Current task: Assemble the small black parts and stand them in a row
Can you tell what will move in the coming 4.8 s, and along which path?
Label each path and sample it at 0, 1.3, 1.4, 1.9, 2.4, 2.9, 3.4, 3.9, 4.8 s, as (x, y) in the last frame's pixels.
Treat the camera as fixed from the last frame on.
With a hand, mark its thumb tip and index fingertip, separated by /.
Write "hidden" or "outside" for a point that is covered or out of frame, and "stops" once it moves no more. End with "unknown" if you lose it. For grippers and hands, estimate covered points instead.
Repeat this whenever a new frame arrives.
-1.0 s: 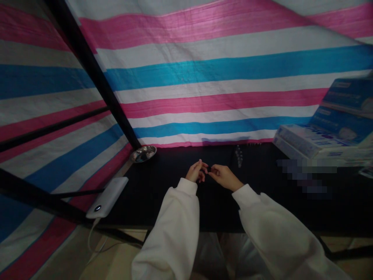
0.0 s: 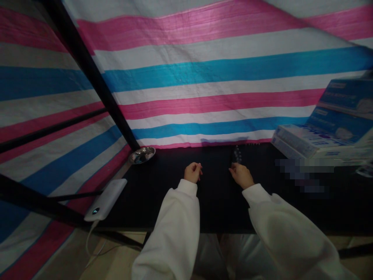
small black cap: hidden hidden hidden hidden hidden (228, 164) (208, 164) (203, 166) (204, 163)
small translucent gray tube: hidden (238, 170) (238, 170) (238, 170) (238, 170) (238, 170) (236, 166) (237, 166) (215, 163)
left hand: (201, 164)/(202, 168) (201, 167)/(200, 169) (202, 168)/(202, 171) (203, 170)/(203, 173) (218, 172)/(219, 162) (229, 168)/(230, 163) (209, 165)/(208, 162) (205, 166)/(205, 164) (206, 163)/(203, 162)
right hand: (231, 169)/(232, 169) (252, 162)/(249, 159) (252, 163)/(250, 160) (266, 163)/(272, 156) (259, 160)/(257, 155) (242, 162)/(246, 164) (237, 165)/(244, 168) (237, 167)/(240, 168) (220, 166)/(214, 160)

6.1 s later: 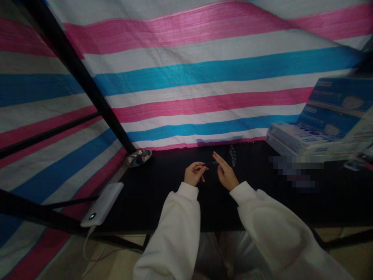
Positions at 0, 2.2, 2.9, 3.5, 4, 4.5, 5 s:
small black cap: (205, 166) (183, 156) stops
small translucent gray tube: (213, 163) hidden (184, 161) stops
small black cap: hidden hidden (225, 160) (212, 157) (196, 164) stops
small translucent gray tube: hidden hidden (233, 164) (233, 165) (233, 164) (211, 165) (212, 163)
left hand: (206, 167)/(204, 165) (188, 163)/(185, 162) (227, 170)/(226, 156) (215, 159)/(214, 157) (199, 162)/(198, 164) stops
right hand: (219, 168)/(213, 155) (220, 169)/(214, 162) (233, 165)/(239, 165) (232, 165)/(237, 164) (232, 165)/(236, 165) (216, 170)/(214, 168) (219, 167)/(216, 164)

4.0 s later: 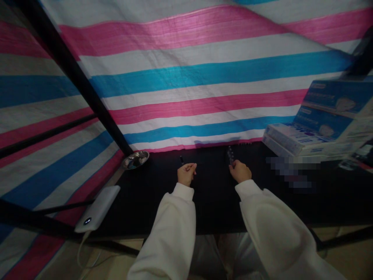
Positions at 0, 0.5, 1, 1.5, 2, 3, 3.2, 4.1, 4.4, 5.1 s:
small black cap: (194, 166) (196, 166) (196, 165) (197, 166) (200, 166) (204, 168) (206, 170) (186, 160) stops
small translucent gray tube: (231, 165) (209, 166) (210, 164) (209, 165) (209, 167) (209, 169) (209, 170) (186, 164) stops
left hand: (197, 164)/(196, 165) (199, 164)/(198, 165) (198, 164)/(198, 165) (199, 164)/(198, 165) (202, 166)/(201, 167) (206, 168)/(204, 169) (206, 169)/(203, 170) (176, 165)/(180, 168) (178, 167)/(181, 169) (180, 165)/(183, 168)
right hand: (230, 166)/(234, 167) (214, 172)/(213, 169) (217, 169)/(214, 166) (217, 169)/(213, 167) (215, 170)/(211, 168) (212, 173)/(209, 168) (210, 174)/(208, 170) (187, 164)/(188, 163) (185, 164)/(187, 164) (197, 174)/(198, 173)

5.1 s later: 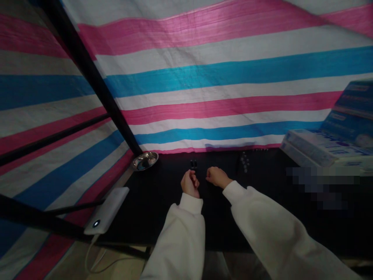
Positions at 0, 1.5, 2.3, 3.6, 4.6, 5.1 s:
small black cap: hidden (221, 170) (206, 168) (213, 172) (217, 172) (217, 171)
small translucent gray tube: hidden (245, 169) (219, 168) (221, 171) stops
left hand: (191, 170)/(194, 172) (224, 172)/(222, 169) (209, 170)/(207, 167) (215, 175)/(213, 171) (218, 176)/(215, 173) (218, 176)/(215, 173)
right hand: (208, 179)/(208, 178) (244, 169)/(246, 169) (224, 172)/(219, 167) (224, 175)/(219, 167) (222, 176)/(217, 168) (221, 177)/(217, 169)

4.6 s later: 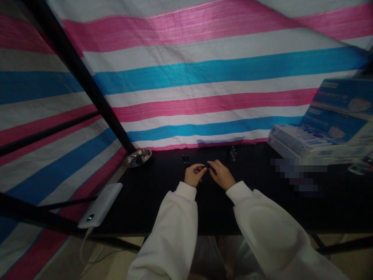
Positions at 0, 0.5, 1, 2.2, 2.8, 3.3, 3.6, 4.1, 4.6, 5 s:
small black cap: (206, 166) (207, 165) (201, 158) (192, 158) stops
small translucent gray tube: (210, 166) (210, 167) hidden (192, 163) stops
small black cap: hidden hidden hidden hidden hidden hidden (229, 156) (216, 158) (208, 166) (204, 163)
small translucent gray tube: hidden hidden hidden hidden hidden hidden hidden (234, 157) (233, 154) (215, 160)
left hand: (208, 169)/(205, 167) (208, 169)/(205, 167) (184, 160)/(187, 163) (179, 164)/(183, 166) (190, 161)/(193, 165) (225, 166)/(225, 153) (229, 163)/(230, 152) (219, 159)/(219, 158) (211, 168)/(209, 165) (206, 163)/(203, 162)
right hand: (211, 169)/(207, 162) (210, 170)/(207, 163) (201, 162)/(202, 161) (192, 166)/(194, 163) (221, 157)/(219, 157) (237, 158)/(242, 151) (235, 159)/(239, 155) (233, 158)/(237, 156) (233, 156)/(235, 157) (218, 165)/(216, 162)

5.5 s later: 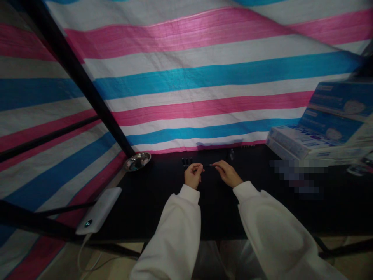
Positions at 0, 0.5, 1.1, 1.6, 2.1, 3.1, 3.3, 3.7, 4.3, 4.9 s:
small black cap: (202, 166) (206, 168) (207, 170) (208, 170) (207, 168) (195, 161) stops
small translucent gray tube: (212, 165) (212, 166) (211, 170) (211, 171) (210, 172) (195, 164) stops
left hand: (203, 166)/(201, 166) (208, 169)/(206, 168) (209, 169)/(207, 168) (208, 169)/(207, 168) (208, 169)/(207, 168) (186, 164)/(190, 167) (186, 163)/(191, 167) (187, 163)/(191, 167) (210, 171)/(210, 176) (227, 166)/(227, 152)
right hand: (218, 168)/(212, 166) (216, 167)/(212, 165) (213, 173)/(211, 159) (214, 175)/(212, 158) (211, 174)/(209, 160) (197, 165)/(197, 163) (196, 165)/(196, 164) (197, 169)/(199, 166) (233, 158)/(236, 155) (231, 157)/(233, 155)

